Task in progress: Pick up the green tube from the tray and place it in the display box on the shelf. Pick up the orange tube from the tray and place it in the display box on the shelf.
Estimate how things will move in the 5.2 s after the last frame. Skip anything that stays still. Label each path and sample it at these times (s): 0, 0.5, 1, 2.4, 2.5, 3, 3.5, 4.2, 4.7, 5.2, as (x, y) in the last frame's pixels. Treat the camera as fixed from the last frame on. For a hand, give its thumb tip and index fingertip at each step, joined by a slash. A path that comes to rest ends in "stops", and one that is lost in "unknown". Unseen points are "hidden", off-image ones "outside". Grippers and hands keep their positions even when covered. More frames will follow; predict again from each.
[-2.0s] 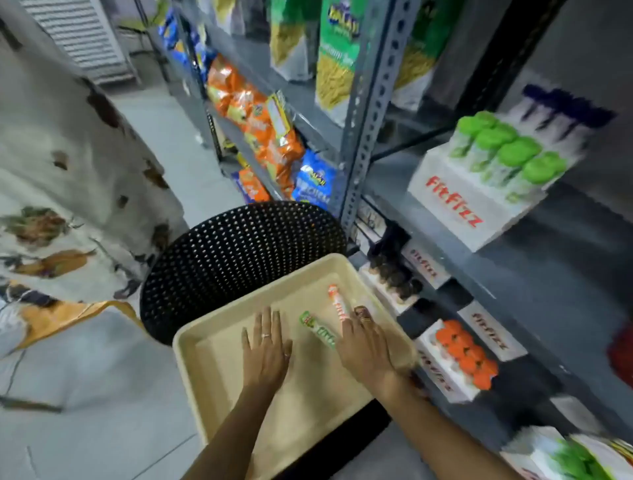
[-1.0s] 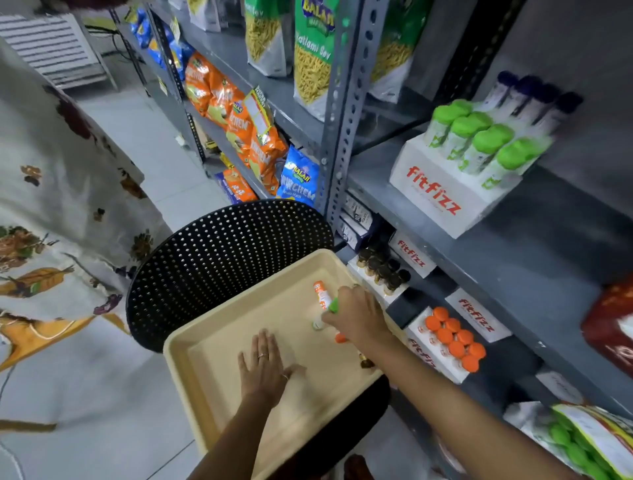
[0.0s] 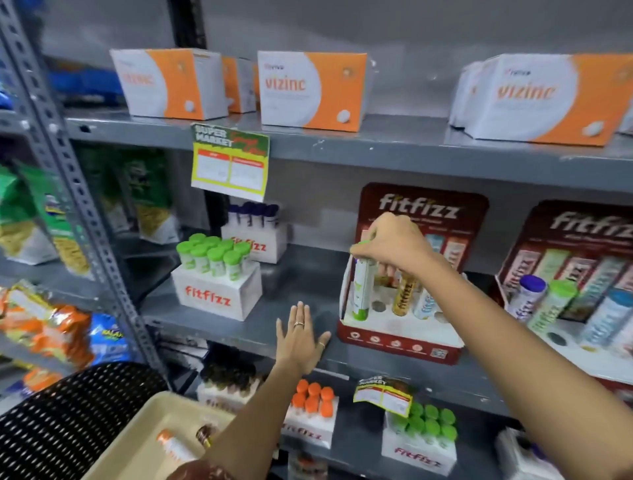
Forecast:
green Fitfizz tube: (362, 284) (384, 277) (386, 277) (384, 285) stops
orange Fitfizz tube: (178, 448) (178, 448) (178, 448) (178, 448) (178, 448) (178, 448) (170, 455) (182, 409) (316, 312) (437, 287)
left hand: (327, 329)/(304, 303) (331, 332)/(310, 309) (331, 332)/(311, 310) (243, 372)/(233, 351) (216, 400)/(205, 381) outside outside outside/(160, 454) (302, 357)/(276, 321) (342, 340)/(317, 313)
right hand: (356, 250)/(368, 258) (377, 245)/(384, 237) (391, 259)/(379, 230) (277, 311)/(264, 302) (252, 338)/(240, 332) (191, 464)/(191, 445) (193, 475)/(190, 453) (174, 389)/(197, 385) (307, 272)/(330, 282) (424, 250)/(448, 254)

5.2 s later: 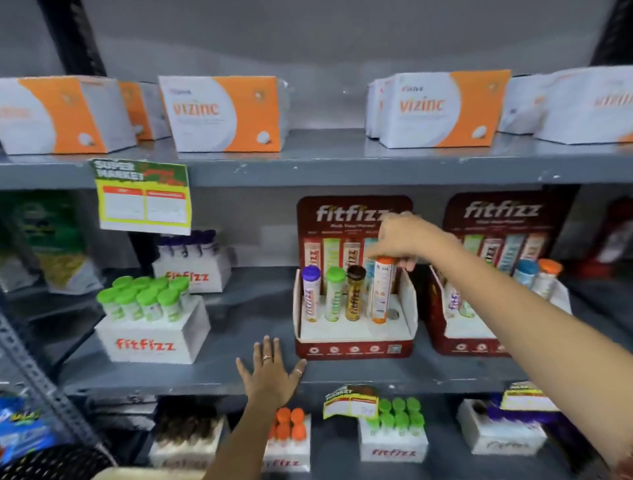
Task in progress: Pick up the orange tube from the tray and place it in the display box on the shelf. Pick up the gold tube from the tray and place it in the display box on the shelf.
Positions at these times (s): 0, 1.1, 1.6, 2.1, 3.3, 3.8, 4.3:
orange Fitfizz tube: (381, 289) (397, 291) stops
gold Fitfizz tube: outside outside outside outside outside outside (270, 371)
left hand: (302, 358)/(273, 336) (302, 357)/(275, 335) (302, 358)/(275, 334) (247, 364)/(232, 345) outside outside (234, 428)/(203, 403)
right hand: (364, 255)/(385, 256) (399, 270)/(390, 258) (396, 279)/(384, 259) (316, 293)/(301, 280) outside outside (269, 350)/(286, 344)

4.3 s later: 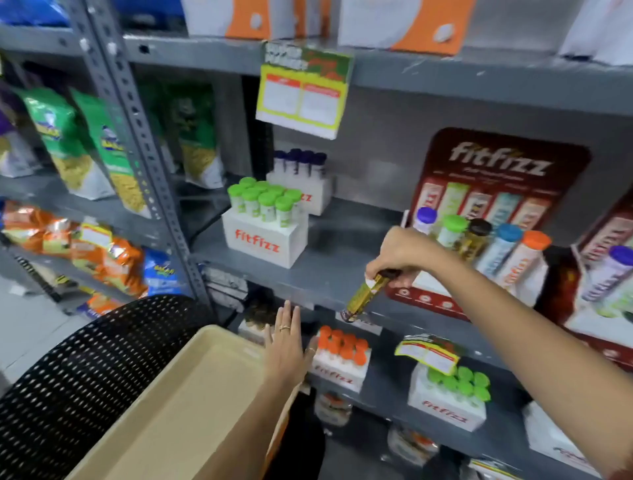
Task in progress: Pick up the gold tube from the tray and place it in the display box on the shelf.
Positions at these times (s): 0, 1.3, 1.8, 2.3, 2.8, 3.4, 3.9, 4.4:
gold Fitfizz tube: (367, 294) outside outside outside outside outside outside outside
left hand: (315, 332)/(293, 303) (563, 360)/(532, 320) (563, 361)/(531, 320) (564, 361)/(534, 319) (563, 361)/(533, 319) (563, 361)/(532, 319) (563, 360)/(532, 319) (572, 366)/(541, 323)
right hand: (368, 276)/(387, 275) outside outside outside outside outside outside outside

